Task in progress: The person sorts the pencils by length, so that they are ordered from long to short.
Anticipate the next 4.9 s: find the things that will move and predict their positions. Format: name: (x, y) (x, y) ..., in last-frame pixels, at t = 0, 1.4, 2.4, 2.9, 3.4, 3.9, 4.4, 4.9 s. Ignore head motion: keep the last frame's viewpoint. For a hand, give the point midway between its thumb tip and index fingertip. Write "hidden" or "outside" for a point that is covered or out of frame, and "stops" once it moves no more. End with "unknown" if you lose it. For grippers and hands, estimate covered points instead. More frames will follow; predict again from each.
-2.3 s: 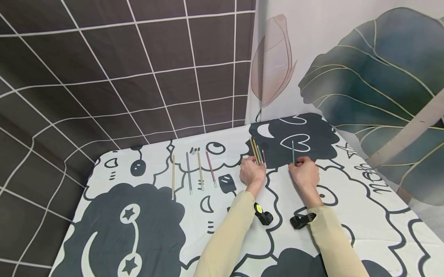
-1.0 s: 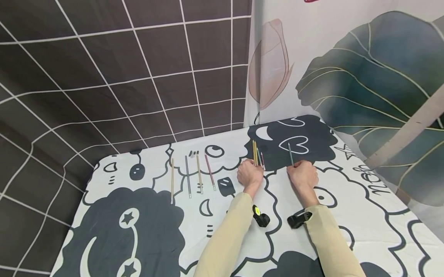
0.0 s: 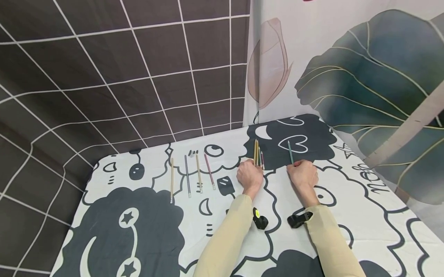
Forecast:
teal pencil: (291, 153) (270, 152) (242, 160) (237, 162) (233, 163) (230, 165) stops
yellow pencil: (255, 152) (235, 152) (217, 159) (218, 164) stops
left hand: (259, 167) (239, 165) (223, 173) (225, 176) stops
right hand: (297, 168) (278, 166) (250, 172) (245, 173) (241, 175) (238, 176) stops

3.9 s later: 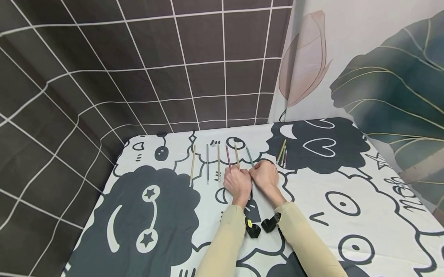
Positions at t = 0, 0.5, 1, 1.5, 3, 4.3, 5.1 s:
left hand: (244, 171) (244, 171) (245, 171) (244, 171) (245, 165) (275, 162) (280, 160)
right hand: (257, 171) (256, 170) (257, 170) (256, 170) (260, 167) (289, 164) (289, 162)

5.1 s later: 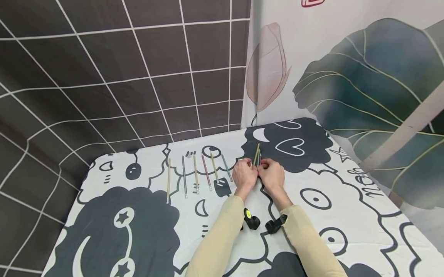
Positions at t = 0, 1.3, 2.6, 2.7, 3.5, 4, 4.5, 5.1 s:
shorter yellow pencil: (256, 155) (255, 154) (239, 154) (238, 155) (235, 160) stops
short green pencil: (259, 158) (259, 158) (259, 156) (258, 156) (258, 157) (251, 158) (246, 160) (244, 161)
left hand: (255, 164) (256, 166) (244, 167) (242, 168) (241, 173) stops
right hand: (264, 165) (263, 163) (263, 163) (262, 163) (261, 166) (258, 168) (254, 169) (253, 170)

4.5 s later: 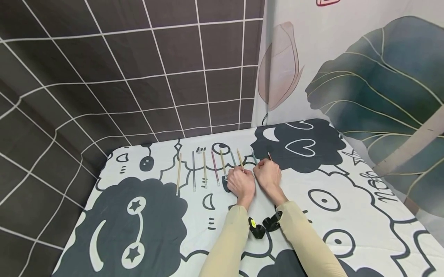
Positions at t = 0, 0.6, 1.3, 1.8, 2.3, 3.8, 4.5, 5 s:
left hand: (248, 172) (248, 172) (249, 173) (249, 173) (248, 173) (238, 168) (221, 173) (216, 176)
right hand: (262, 167) (261, 168) (260, 167) (260, 167) (260, 167) (272, 163) (278, 164) (278, 165)

